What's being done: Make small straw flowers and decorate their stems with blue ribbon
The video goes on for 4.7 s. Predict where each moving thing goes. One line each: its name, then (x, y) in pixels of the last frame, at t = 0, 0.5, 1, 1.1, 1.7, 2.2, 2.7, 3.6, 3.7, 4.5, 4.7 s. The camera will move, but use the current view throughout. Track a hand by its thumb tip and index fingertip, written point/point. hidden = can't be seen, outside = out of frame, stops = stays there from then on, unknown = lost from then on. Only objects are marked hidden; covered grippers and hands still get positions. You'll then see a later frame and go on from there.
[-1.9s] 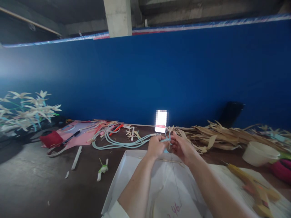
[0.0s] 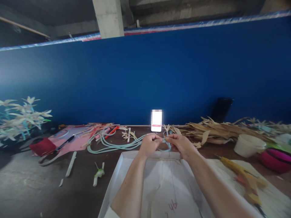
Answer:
left hand: (162, 139)/(162, 142) (163, 141)/(164, 142) (162, 144)/(164, 148) (163, 143)/(164, 145) (167, 143)/(166, 145) (164, 142)/(164, 143) (163, 140)/(164, 144) (162, 140)/(163, 144) (163, 140)/(163, 144) (166, 142)/(166, 143) (166, 140)/(166, 141)

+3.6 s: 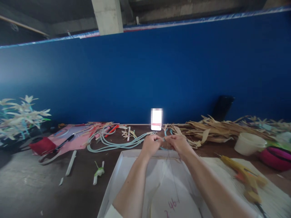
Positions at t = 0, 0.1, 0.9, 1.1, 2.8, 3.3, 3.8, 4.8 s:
yellow hot glue gun: (244, 174) (244, 174) (244, 174) (244, 174) (244, 174) (244, 174) (247, 175) (287, 150)
right hand: (165, 138)/(165, 140) (165, 138)/(166, 140) (165, 137)/(168, 139) (166, 133)/(167, 137) (202, 121)/(197, 122) (263, 175)/(274, 185) (250, 179)/(281, 195) (271, 166)/(272, 159)

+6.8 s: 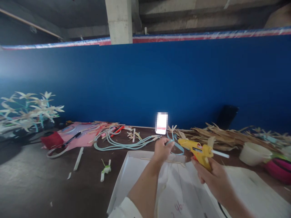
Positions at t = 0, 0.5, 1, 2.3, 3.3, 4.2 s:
yellow hot glue gun: (199, 150) (199, 149) (198, 149) (198, 150) (198, 147) (263, 182)
right hand: (193, 161)/(194, 165) (193, 160)/(196, 167) (192, 159)/(196, 166) (192, 160)/(194, 165) (192, 157)/(198, 167) (258, 183)/(265, 184)

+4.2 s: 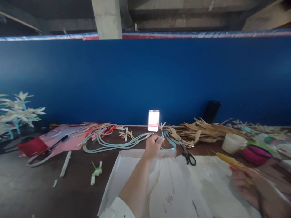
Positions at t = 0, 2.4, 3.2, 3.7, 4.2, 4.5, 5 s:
small plain straw flower: (124, 135) (122, 131) (136, 112) (169, 126) (168, 129) stops
left hand: (163, 138)/(162, 142) (158, 137)/(157, 139) unknown
right hand: (235, 168)/(240, 168) (120, 139)/(121, 135) (135, 119)/(134, 118) (167, 129)/(168, 130) (166, 132)/(165, 132) stops

